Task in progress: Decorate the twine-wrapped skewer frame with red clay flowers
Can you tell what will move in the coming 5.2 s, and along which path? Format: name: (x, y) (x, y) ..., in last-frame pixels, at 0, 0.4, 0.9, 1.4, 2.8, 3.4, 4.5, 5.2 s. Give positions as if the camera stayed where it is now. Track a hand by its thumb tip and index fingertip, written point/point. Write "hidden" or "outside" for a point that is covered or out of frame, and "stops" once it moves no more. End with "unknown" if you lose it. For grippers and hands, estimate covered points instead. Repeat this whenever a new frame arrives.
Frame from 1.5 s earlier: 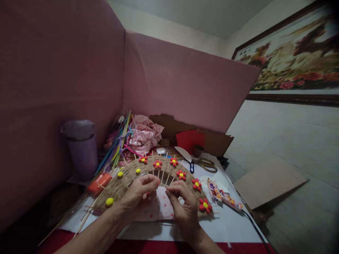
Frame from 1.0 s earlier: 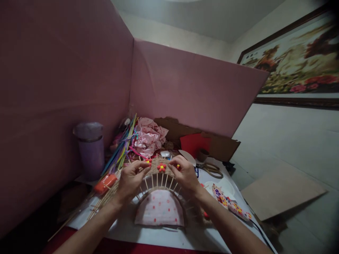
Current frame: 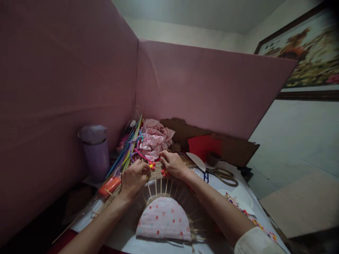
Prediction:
twine-wrapped skewer fan frame with clay flowers: (162, 190) (162, 190) (161, 190) (156, 192) stops
left hand: (148, 169)/(151, 170) (150, 169)/(152, 170) (137, 168)/(143, 160) (141, 166)/(149, 160) (143, 166)/(147, 159) stops
right hand: (162, 157)/(158, 157) (162, 157)/(158, 156) (162, 158)/(158, 157) (157, 176)/(151, 168) (159, 179)/(150, 169) (158, 180)/(149, 171) (156, 171)/(149, 171) (151, 167)/(149, 170)

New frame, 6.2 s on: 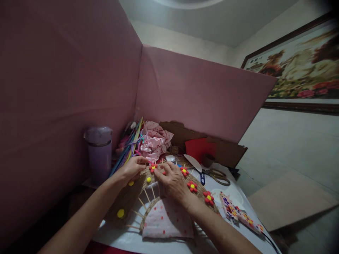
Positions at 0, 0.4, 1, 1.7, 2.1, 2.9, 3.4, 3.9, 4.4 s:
right hand: (160, 180)/(153, 171) (162, 181)/(154, 175) (158, 179)/(153, 174) (157, 178)/(151, 172) (161, 179)/(154, 173) (156, 170)/(152, 175) (155, 171)/(151, 178) (156, 170)/(152, 173) (158, 169)/(152, 171)

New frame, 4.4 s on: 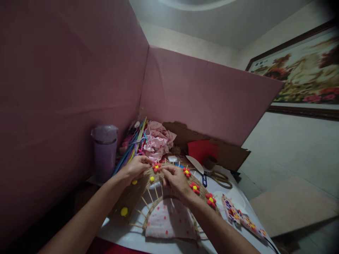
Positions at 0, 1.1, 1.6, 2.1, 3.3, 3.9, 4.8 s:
left hand: (152, 166)/(154, 164) (151, 160)/(152, 160) (150, 161)/(153, 160) (152, 165)/(152, 158) (153, 168)/(155, 162) stops

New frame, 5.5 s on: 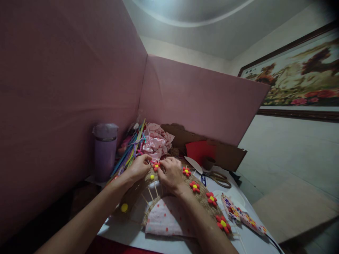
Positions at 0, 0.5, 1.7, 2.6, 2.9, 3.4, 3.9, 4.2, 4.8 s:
right hand: (159, 168)/(158, 166) (157, 169)/(156, 161) (156, 169)/(158, 162) (154, 170)/(157, 163) (159, 165)/(160, 160) (160, 164)/(160, 160) (161, 164)/(164, 159) (161, 163)/(164, 159) (168, 157)/(168, 156)

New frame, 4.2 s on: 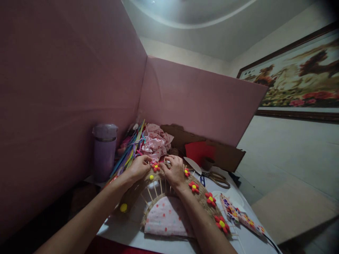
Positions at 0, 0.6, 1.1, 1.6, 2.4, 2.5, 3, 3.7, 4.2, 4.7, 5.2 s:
twine-wrapped skewer fan frame with clay flowers: (165, 191) (165, 191) (169, 192) (169, 192) (167, 193) (167, 194) (170, 193) (179, 194) (191, 195) (197, 198) (199, 199)
orange-red clay packet: hidden hidden hidden hidden (115, 188) (115, 188) (116, 187) (125, 181) (131, 177) (129, 181) (139, 176)
left hand: (152, 167)/(155, 163) (149, 163)/(150, 160) (149, 165)/(154, 154) (153, 154)/(150, 158) (134, 148)/(138, 146) (131, 152)/(134, 154) (112, 193)/(108, 192) (123, 189)/(117, 189) (138, 177)/(127, 178) (133, 187)/(127, 180) (145, 178)/(142, 179)
right hand: (160, 163)/(164, 159) (167, 157)/(167, 156) (176, 179)/(172, 175) (178, 205)/(172, 201) (178, 208)/(171, 205) (175, 214)/(168, 211) (152, 240)/(151, 220) (153, 234)/(157, 217) (164, 226)/(167, 214) (174, 226)/(178, 214) (171, 210)/(170, 210)

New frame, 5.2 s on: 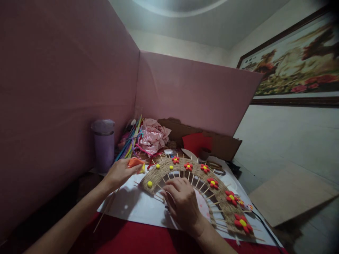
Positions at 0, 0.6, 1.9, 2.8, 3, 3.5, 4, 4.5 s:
orange-red clay packet: (136, 164) (168, 169) (165, 172) (166, 173) (166, 173) (164, 171) (165, 172) (173, 171)
left hand: (142, 166)/(140, 168) (171, 165)/(168, 173) (166, 168)/(160, 180) (166, 168)/(159, 182) (167, 168)/(160, 182) (166, 168)/(160, 176) (167, 169)/(162, 177) (172, 183)/(170, 188)
right hand: (164, 191)/(164, 191) (178, 176)/(178, 182) (177, 176)/(174, 182) (177, 176)/(174, 183) (177, 177)/(174, 183) (174, 177)/(173, 183) (175, 177)/(173, 185) (175, 184)/(175, 190)

